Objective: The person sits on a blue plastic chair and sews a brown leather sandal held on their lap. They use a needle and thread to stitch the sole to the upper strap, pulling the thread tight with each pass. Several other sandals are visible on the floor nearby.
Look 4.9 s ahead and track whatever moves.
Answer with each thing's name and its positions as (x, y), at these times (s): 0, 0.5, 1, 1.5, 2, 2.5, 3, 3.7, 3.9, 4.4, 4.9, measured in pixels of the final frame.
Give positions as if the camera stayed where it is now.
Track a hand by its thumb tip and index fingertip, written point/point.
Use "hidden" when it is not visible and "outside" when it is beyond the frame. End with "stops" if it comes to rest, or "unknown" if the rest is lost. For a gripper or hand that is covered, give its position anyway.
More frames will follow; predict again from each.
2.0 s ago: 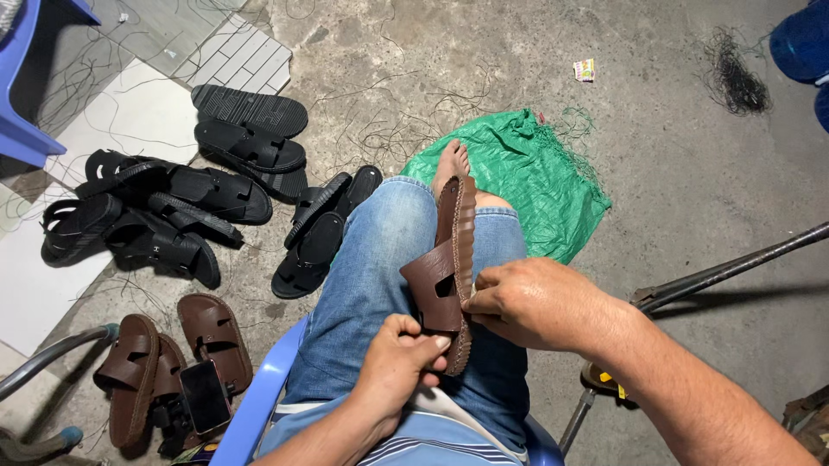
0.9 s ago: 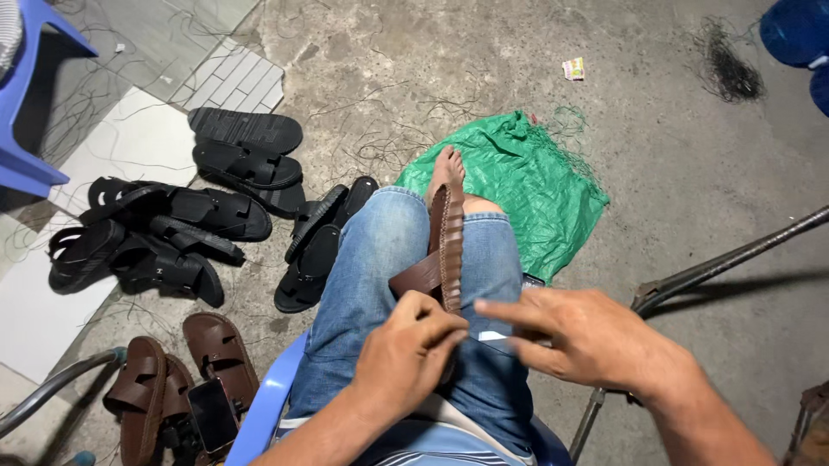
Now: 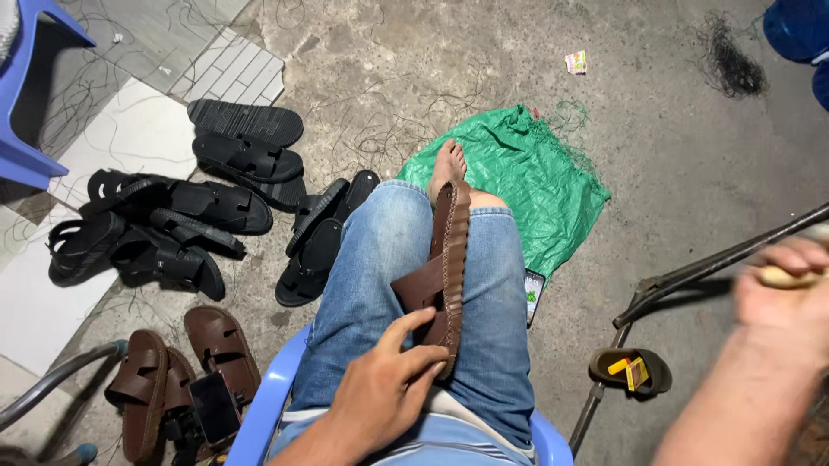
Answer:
stitching awl with pale handle: (784, 276) (497, 323) (503, 339) (501, 312) (480, 310) (466, 308) hidden hidden hidden hidden (516, 297)
thin dark sewing thread: (463, 332) (463, 320) (461, 330) hidden hidden hidden (432, 355) hidden hidden hidden hidden
left hand: (434, 369)/(443, 354) (414, 432)/(423, 432) (433, 359)/(445, 349) (300, 340)/(283, 319) (445, 345)/(441, 346) (446, 344)/(437, 360) (424, 395)/(428, 393) (447, 349)/(425, 341) (439, 351)/(421, 345) (445, 346)/(423, 332) (464, 353)/(447, 303)
right hand: (810, 254)/(812, 253) (474, 325)/(469, 324) (472, 334)/(466, 329) (514, 341)/(482, 316) (489, 339)/(459, 321) (468, 337)/(471, 331) (476, 317)/(461, 324) (478, 314)/(470, 321) (477, 312)/(467, 318) (474, 318)/(466, 320) (525, 328)/(479, 304)

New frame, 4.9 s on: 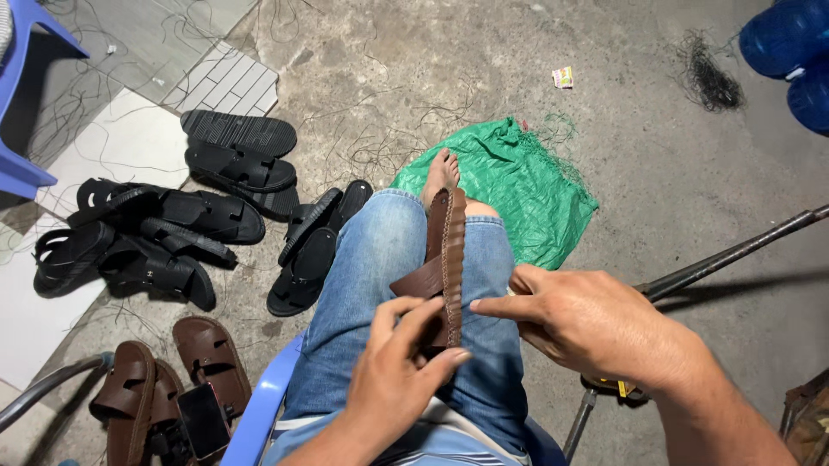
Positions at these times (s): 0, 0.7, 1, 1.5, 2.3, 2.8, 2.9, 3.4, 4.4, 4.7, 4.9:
stitching awl with pale handle: (510, 298) (501, 338) (811, 232) (492, 321) (526, 364) (496, 314) (484, 312) (486, 307) (467, 296) (473, 294) (471, 289)
thin dark sewing thread: hidden hidden hidden (464, 317) hidden hidden hidden hidden hidden (435, 347) (442, 335)
left hand: (459, 353)/(442, 304) (451, 363)/(455, 355) (429, 366)/(433, 345) (408, 436)/(446, 434) (371, 369)/(394, 359) (437, 380)/(418, 339) (439, 361)/(427, 352) (444, 341)/(444, 340) (431, 356)/(434, 357) (418, 392)/(424, 388) (425, 356)/(431, 346)
right hand: (519, 328)/(474, 305) (480, 341)/(484, 341) (782, 207)/(789, 200) (471, 320)/(470, 318) (498, 371)/(493, 369) (503, 347)/(476, 322) (489, 342)/(463, 321) (490, 339)/(459, 319) (468, 322)/(462, 311) (478, 318)/(475, 311) (478, 318)/(472, 311)

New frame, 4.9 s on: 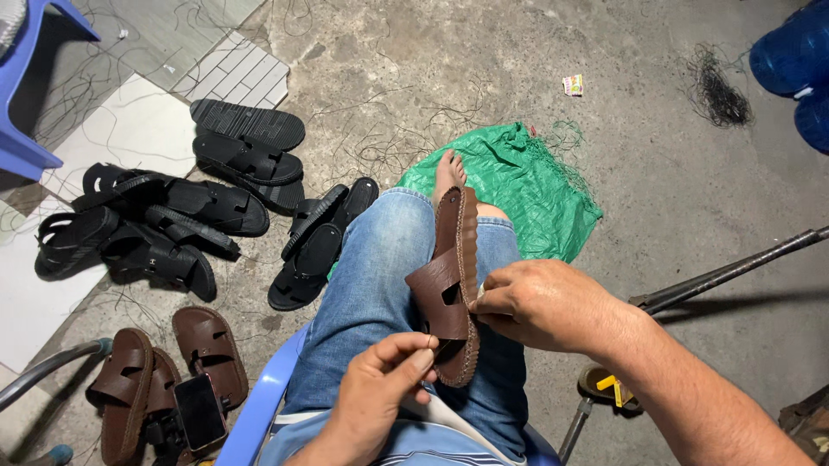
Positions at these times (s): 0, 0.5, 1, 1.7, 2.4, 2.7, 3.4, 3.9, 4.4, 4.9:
stitching awl with pale handle: (478, 294) (474, 305) (535, 296) (525, 316) (546, 326) (794, 277) (512, 331) (511, 344) (498, 324) (489, 322)
thin dark sewing thread: (447, 339) (467, 324) (487, 310) (482, 320) hidden hidden (471, 328) (468, 337) hidden hidden
left hand: (430, 359)/(435, 350) (447, 351)/(423, 341) (408, 372)/(457, 316) (470, 335)/(474, 326) (445, 371)/(450, 367) (427, 380)/(425, 357) (417, 360)/(424, 350) (423, 368)/(443, 370) (435, 350)/(434, 312) (446, 334)/(444, 328)
right hand: (484, 324)/(478, 316) (476, 339)/(472, 326) (548, 327)/(500, 302) (526, 335)/(491, 283) (512, 332)/(511, 335) (777, 261)/(786, 253) (482, 333)/(476, 328) (477, 341)/(474, 336) (505, 351)/(475, 330) (492, 350)/(464, 327)

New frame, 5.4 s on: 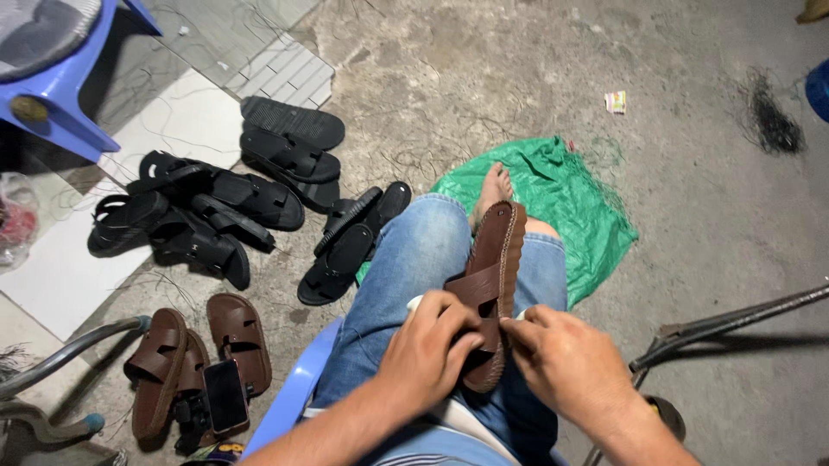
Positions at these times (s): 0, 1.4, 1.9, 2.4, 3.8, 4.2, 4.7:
stitching awl with pale handle: (518, 318) hidden hidden hidden (582, 306) (555, 340) (548, 371)
thin dark sewing thread: hidden hidden hidden hidden (533, 316) (521, 336) (516, 344)
left hand: (477, 336)/(474, 325) (490, 352)/(461, 343) (483, 367)/(459, 356) (483, 362)/(462, 348) (498, 359)/(485, 318) (510, 338)/(510, 335) (495, 387)/(494, 381)
right hand: (511, 349)/(502, 323) (527, 328)/(524, 334) (539, 344)/(521, 339) (527, 335)/(516, 341) (592, 340)/(544, 308) (530, 347)/(517, 330) (515, 382)/(512, 382)

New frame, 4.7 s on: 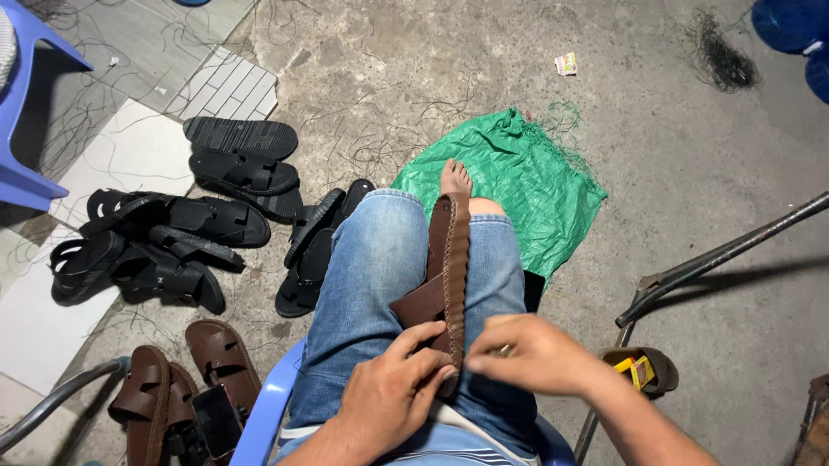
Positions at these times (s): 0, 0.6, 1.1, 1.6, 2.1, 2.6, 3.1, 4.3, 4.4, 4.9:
stitching awl with pale handle: (501, 349) (485, 320) (503, 339) (500, 346) (610, 316) (487, 322) (490, 323) hidden hidden hidden
thin dark sewing thread: (465, 328) (467, 336) (461, 333) (454, 338) hidden hidden hidden hidden hidden (413, 366)
left hand: (447, 374)/(447, 368) (401, 393)/(401, 386) (412, 384)/(425, 383) (420, 362)/(436, 361) (244, 355)/(219, 346) (446, 372)/(433, 327) (456, 372)/(445, 324) (456, 369)/(445, 321) (436, 381)/(425, 331) (388, 394)/(391, 397)
right hand: (470, 366)/(468, 365) (480, 350)/(475, 337) (472, 340)/(469, 338) (466, 343)/(462, 340) (603, 338)/(587, 310) (495, 351)/(466, 334) (503, 350)/(464, 332) (465, 344)/(472, 335) (459, 348)/(462, 330) (478, 321)/(473, 322)

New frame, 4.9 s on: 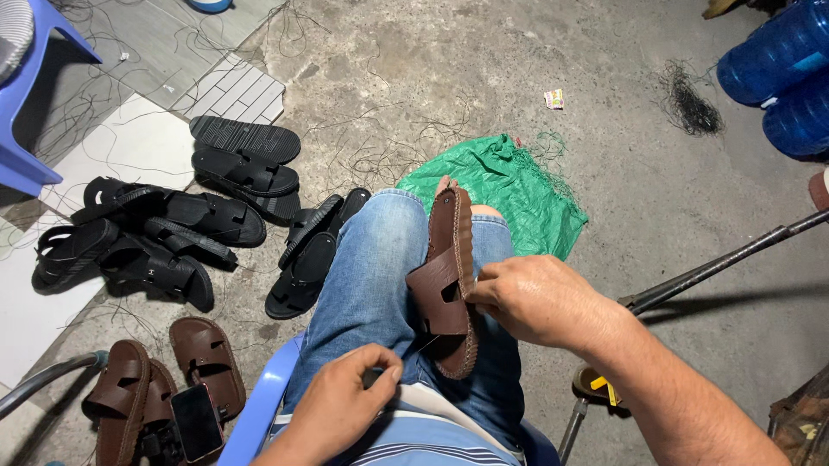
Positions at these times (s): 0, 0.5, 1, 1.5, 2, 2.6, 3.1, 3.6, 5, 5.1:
stitching awl with pale handle: hidden hidden hidden hidden (524, 281) (482, 315) (793, 275) (493, 312) (502, 316) (501, 315)
thin dark sewing thread: (418, 348) (414, 335) (433, 321) (453, 306) (475, 291) (462, 330) (461, 318) (460, 307) stops
left hand: (395, 373)/(397, 377) (401, 337)/(408, 323) (439, 334)/(418, 322) (426, 351)/(465, 292) (458, 351)/(442, 273) (455, 355)/(451, 352) (437, 356)/(440, 353) (397, 372)/(408, 366) (395, 350)/(410, 341) (351, 340)/(353, 357)
right hand: (483, 305)/(477, 307) (471, 296)/(459, 296) (479, 294)/(477, 299) (496, 326)/(473, 302) (536, 321)/(485, 285) (470, 335)/(466, 320) (765, 274)/(781, 250) (470, 310)/(466, 310) stops

